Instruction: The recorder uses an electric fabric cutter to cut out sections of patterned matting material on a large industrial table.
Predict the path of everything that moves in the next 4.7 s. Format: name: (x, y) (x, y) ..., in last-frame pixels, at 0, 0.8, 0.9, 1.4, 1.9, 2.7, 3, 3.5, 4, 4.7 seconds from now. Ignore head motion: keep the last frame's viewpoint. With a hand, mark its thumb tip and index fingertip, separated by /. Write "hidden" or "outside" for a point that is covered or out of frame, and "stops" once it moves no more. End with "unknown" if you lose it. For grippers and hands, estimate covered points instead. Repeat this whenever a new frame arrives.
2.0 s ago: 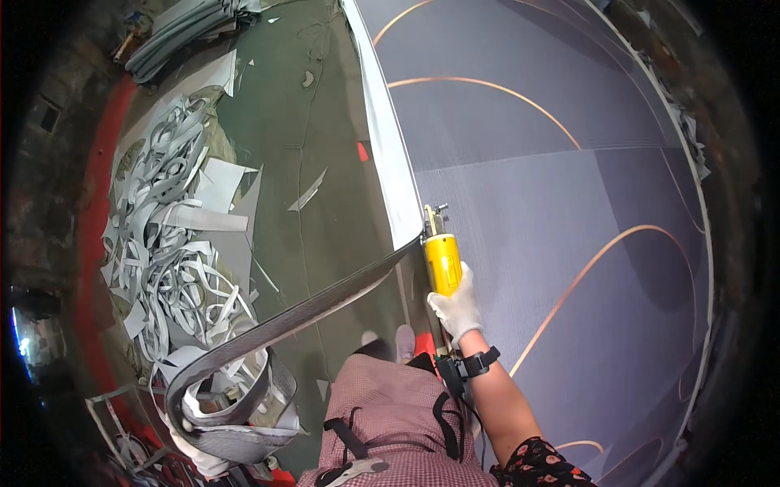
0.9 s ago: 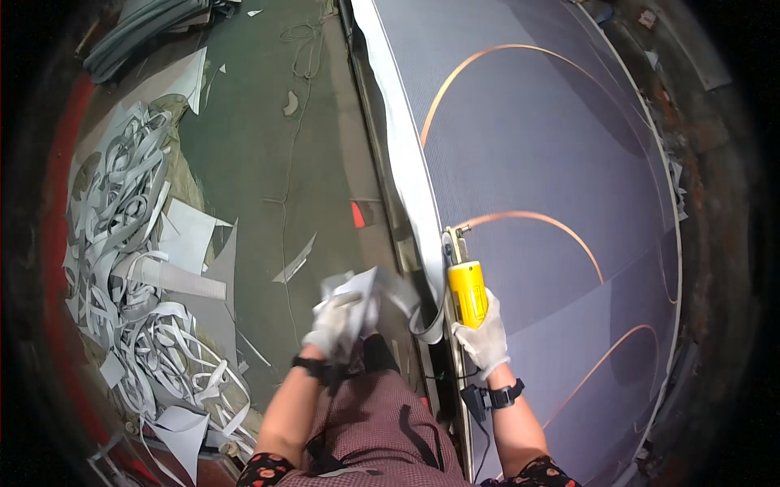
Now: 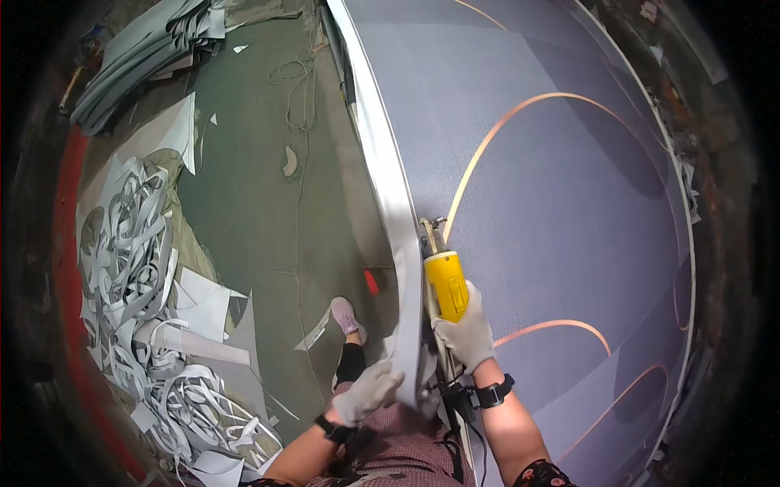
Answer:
yellow electric fabric cutter: (446, 280) (405, 129) (403, 121) (380, 72) (354, 33) outside (383, 5) (367, 49) (361, 36) (348, 4)
long gray-white matting edge strip: (408, 353) (244, 270) (231, 271) (212, 239) (217, 211) (81, 160) hidden hidden hidden hidden
left hand: (399, 371)/(405, 375) (163, 331)/(169, 324) (152, 327)/(155, 320) (129, 303)/(123, 302) (137, 268)/(130, 272) (136, 145)/(141, 148) (305, 26)/(305, 42) (334, 22)/(330, 25) (319, 32)/(321, 45) (309, 1)/(320, 7)
right hand: (437, 320)/(465, 283) (397, 161)/(421, 140) (395, 152)/(418, 132) (368, 91)/(392, 81) (362, 46)/(375, 28) outside (361, 12)/(388, 12) (353, 53)/(389, 50) (353, 41)/(381, 31) (339, 7)/(365, 3)

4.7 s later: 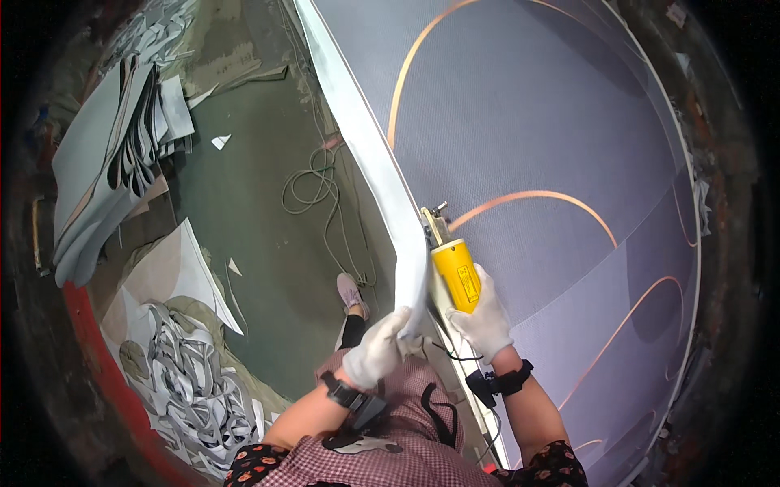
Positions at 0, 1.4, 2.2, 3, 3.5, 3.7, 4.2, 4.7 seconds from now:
yellow electric fabric cutter: (455, 270) (363, 77) outside outside outside outside outside outside
long gray-white matting edge strip: (408, 268) (320, 65) (194, 47) (207, 56) outside outside outside outside
left hand: (404, 309)/(423, 317) (351, 144)/(350, 145) (115, 113)/(125, 119) (124, 104)/(124, 106) outside outside outside (145, 16)/(147, 18)
right hand: (451, 310)/(480, 267) (355, 102)/(389, 78) (315, 7)/outside outside outside outside outside outside

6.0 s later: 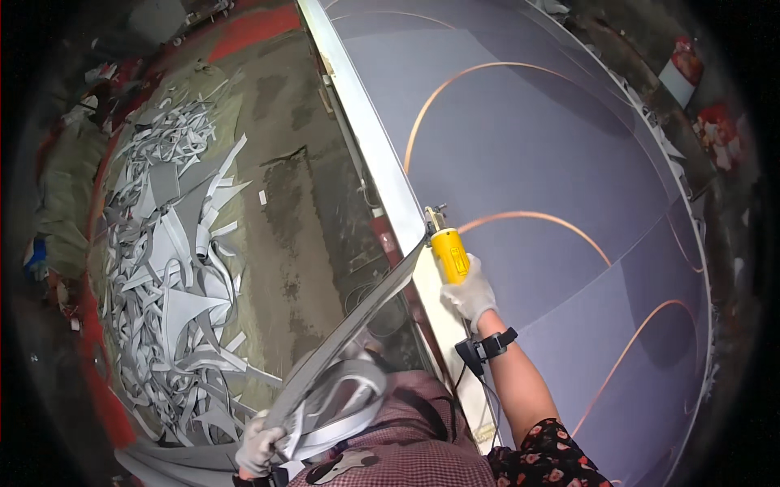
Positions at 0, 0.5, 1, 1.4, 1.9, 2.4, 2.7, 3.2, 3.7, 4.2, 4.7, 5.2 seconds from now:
yellow electric fabric cutter: (448, 252) (425, 179) (404, 152) (389, 126) (367, 77) (357, 48) (345, 36) (340, 27) (332, 12) (330, 3) outside outside
long gray-white matting edge strip: (331, 371) (262, 308) (295, 202) (352, 159) (282, 142) (249, 153) (236, 137) (316, 55) (273, 37) (247, 54) (261, 23) (296, 4)
left hand: (280, 432)/(287, 426) (177, 378)/(183, 384) (266, 234)/(273, 230) (352, 182)/(343, 193) (222, 168)/(220, 179) (167, 181)/(169, 191) (179, 156)/(177, 154) (315, 54)/(322, 57) (243, 45)/(244, 45) (193, 60)/(199, 61) (250, 24)/(250, 19) (288, 4)/(292, 8)
right hand: (448, 288)/(466, 257) (424, 209)/(440, 186) (400, 176)/(422, 154) (384, 147)/(406, 128) (360, 91)/(380, 82) (350, 59)/(368, 52) (339, 46)/(354, 40) (334, 34)/(351, 28) (327, 17)/(340, 13) (326, 8)/(338, 5) (318, 2)/outside outside

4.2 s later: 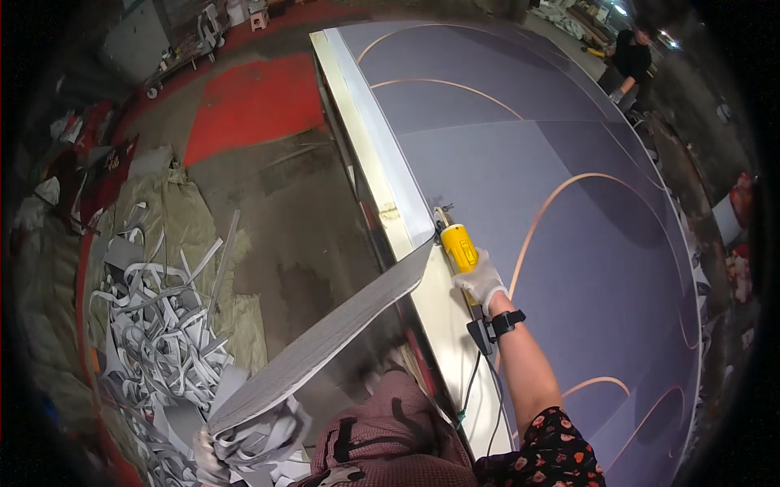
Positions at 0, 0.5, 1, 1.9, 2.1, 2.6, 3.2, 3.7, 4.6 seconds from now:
yellow electric fabric cutter: (458, 246) (434, 214) (422, 176) (384, 85) (384, 78) (369, 62) (356, 40) (356, 38) (348, 32)
long gray-white matting edge strip: (292, 371) (306, 316) (375, 233) (248, 192) (247, 189) (340, 101) (281, 70) (272, 87) (285, 100)
left hand: (201, 427)/(215, 426) (275, 315)/(262, 270) (365, 259)/(371, 254) (167, 224)/(168, 226) (157, 208)/(167, 214) (331, 105)/(334, 102) (243, 74)/(248, 81) (220, 92)/(224, 98) (229, 103)/(233, 112)
right hand: (456, 279)/(472, 251) (433, 243)/(450, 217) (418, 203)/(430, 185) (378, 97)/(394, 91) (371, 89)/(387, 85) (364, 73)/(379, 66) (349, 47)/(363, 44) (350, 45)/(362, 42) (340, 39)/(353, 36)

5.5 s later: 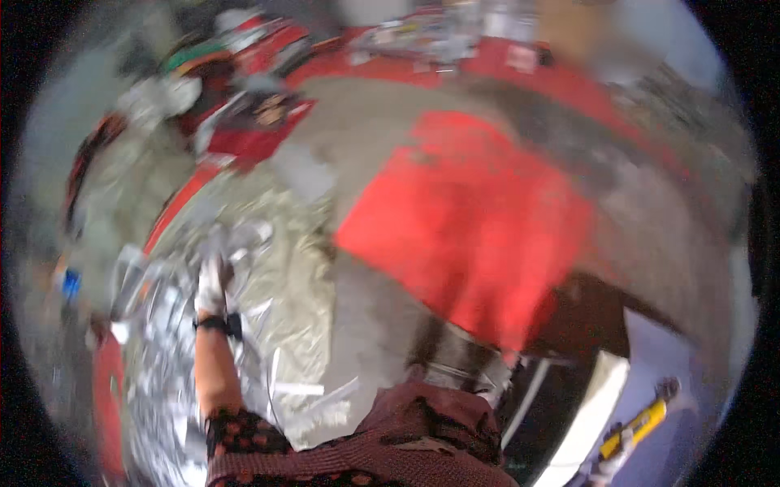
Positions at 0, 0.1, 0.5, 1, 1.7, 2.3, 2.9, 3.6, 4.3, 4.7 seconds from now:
yellow electric fabric cutter: (640, 425) (633, 439) (616, 447) (618, 435) (613, 437) (588, 474) (584, 482) (578, 469) (547, 456) (553, 459)
left hand: (223, 269)/(218, 257) (286, 292)/(287, 286) (499, 315)/(505, 321) (659, 197)/(659, 223) (711, 222)/(708, 228) (686, 309)/(678, 339) (702, 255)/(694, 261) unknown
right hand: (626, 432)/(627, 422) (616, 448)/(618, 441) (598, 446)/(607, 451) (616, 409)/(608, 431) (622, 407)/(603, 431) (589, 461)/(580, 473) (583, 469)/(574, 471) (581, 449)/(569, 470) (543, 448)/(538, 473) (549, 451)/(547, 474)

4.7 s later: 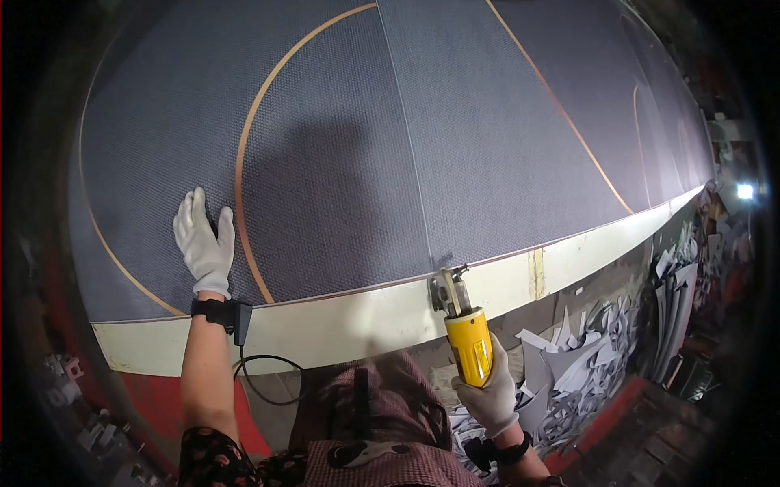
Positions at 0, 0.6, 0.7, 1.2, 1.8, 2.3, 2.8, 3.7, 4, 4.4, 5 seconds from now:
yellow electric fabric cutter: (468, 341) (467, 329) (465, 324) (459, 267) (451, 212) (445, 160) (442, 128) (435, 123) (436, 119) (435, 112) (429, 101)
left hand: (224, 210)/(197, 189) (221, 207)/(195, 186) (221, 208)/(195, 187) (224, 212)/(199, 190) (229, 142)/(208, 124) unknown
right hand: (459, 380)/(491, 336) (456, 368)/(490, 326) (452, 362)/(488, 320) (448, 314)/(486, 265) (436, 258)/(473, 213) (430, 206)/(467, 165) (428, 167)/(461, 134) (427, 160)/(452, 131) (425, 156)/(450, 129) (426, 147)/(448, 121) (423, 133)/(442, 108)

